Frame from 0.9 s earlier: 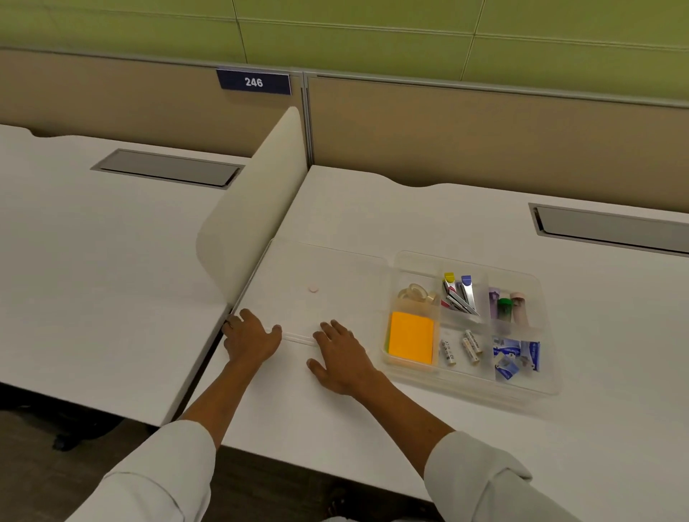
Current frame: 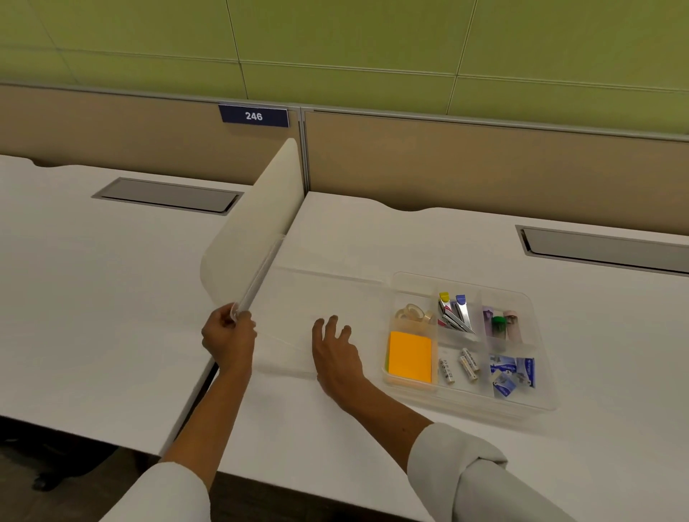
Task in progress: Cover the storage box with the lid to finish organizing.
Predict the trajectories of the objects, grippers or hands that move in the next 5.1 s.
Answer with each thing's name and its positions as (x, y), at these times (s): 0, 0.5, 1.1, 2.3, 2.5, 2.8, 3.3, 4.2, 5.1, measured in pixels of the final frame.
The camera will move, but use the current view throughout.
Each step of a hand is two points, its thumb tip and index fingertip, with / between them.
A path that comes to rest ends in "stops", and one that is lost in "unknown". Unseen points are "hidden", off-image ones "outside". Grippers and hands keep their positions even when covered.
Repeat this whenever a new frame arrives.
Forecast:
clear plastic lid: (312, 312) (353, 246) (436, 287) (463, 333) (460, 333) (458, 334) (459, 335) (468, 333) (469, 334)
left hand: (246, 317)/(241, 308) (304, 277)/(303, 284) (346, 294)/(347, 287) (409, 314)/(384, 287) (429, 301)/(405, 270) (426, 299)/(406, 273) (433, 302)/(407, 277) (458, 393)/(417, 313) (466, 378)/(426, 316)
right hand: (333, 364)/(326, 320) (353, 324)/(363, 286) (514, 325)/(539, 318) (521, 336)/(546, 316) (502, 308)/(522, 289) (492, 308)/(512, 290) (508, 300)/(517, 289) (491, 370)/(529, 336) (498, 368)/(523, 333)

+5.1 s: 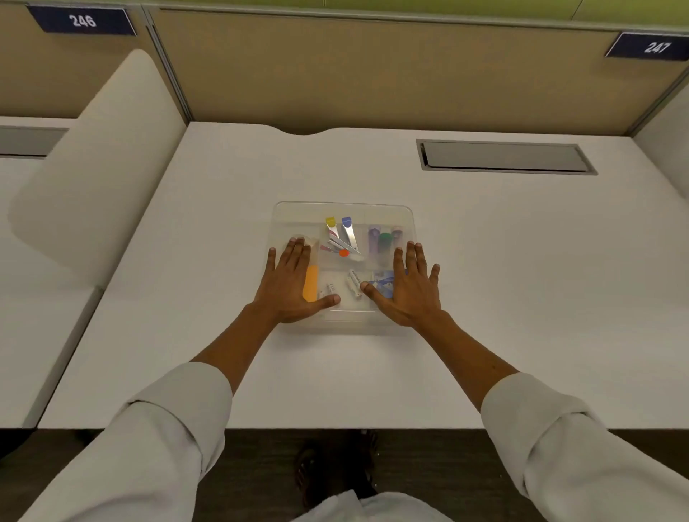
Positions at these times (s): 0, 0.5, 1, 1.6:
left hand: (338, 296)/(304, 243) (340, 307)/(308, 246) (341, 240)/(317, 199) (336, 224)/(318, 199)
right hand: (365, 282)/(400, 247) (360, 289)/(396, 248) (347, 234)/(375, 205) (340, 224)/(353, 200)

